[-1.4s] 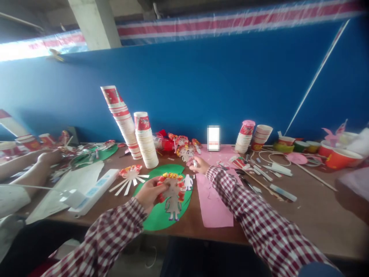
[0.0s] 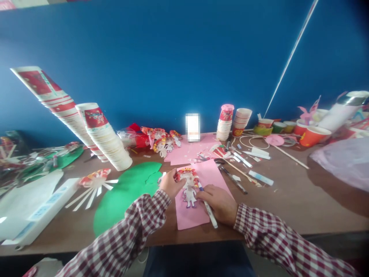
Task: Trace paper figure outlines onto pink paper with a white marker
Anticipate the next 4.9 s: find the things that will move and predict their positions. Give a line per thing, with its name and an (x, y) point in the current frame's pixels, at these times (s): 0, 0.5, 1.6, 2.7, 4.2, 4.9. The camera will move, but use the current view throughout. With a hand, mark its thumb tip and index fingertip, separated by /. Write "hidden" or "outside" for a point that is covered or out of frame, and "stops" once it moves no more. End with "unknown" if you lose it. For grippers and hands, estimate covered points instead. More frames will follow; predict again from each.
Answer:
white marker with purple tip: (209, 209) (209, 208) (208, 208) (216, 189) (209, 190) (209, 190)
left hand: (186, 180)/(182, 173) (185, 192)/(187, 181) (194, 214)/(197, 209) (192, 214)/(196, 204) (198, 217)/(195, 203) (198, 216)/(195, 202)
right hand: (203, 202)/(197, 199) (204, 200)/(198, 198) (202, 200)/(195, 197) (204, 190)/(201, 186) (197, 189)/(197, 189) (197, 188)/(197, 189)

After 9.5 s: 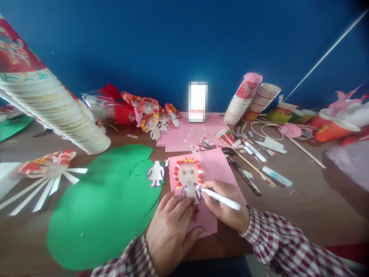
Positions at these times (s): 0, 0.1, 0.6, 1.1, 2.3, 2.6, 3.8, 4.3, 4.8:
white marker with purple tip: (220, 198) (220, 198) (219, 198) (219, 199) (218, 202) (218, 202) (211, 184) stops
right hand: (204, 193)/(202, 190) (204, 193)/(202, 191) (204, 192)/(202, 190) (204, 193)/(202, 192) (203, 196)/(200, 195) (203, 196)/(200, 196) (200, 186)/(202, 188) stops

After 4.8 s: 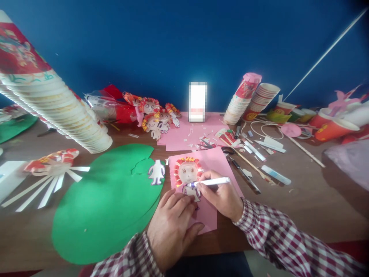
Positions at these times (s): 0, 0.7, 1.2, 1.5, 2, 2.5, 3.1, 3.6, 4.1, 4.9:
white marker with purple tip: (209, 182) (209, 183) (210, 183) (211, 183) (214, 184) (216, 184) (218, 179) (221, 179) (218, 181) (220, 178)
right hand: (200, 183)/(199, 185) (199, 184)/(199, 185) (199, 185)/(200, 186) (200, 185)/(201, 186) (202, 186)/(204, 188) (203, 186)/(206, 188) (205, 181)/(209, 186) (208, 179)/(207, 183) (205, 183)/(204, 181) (207, 181)/(208, 184)

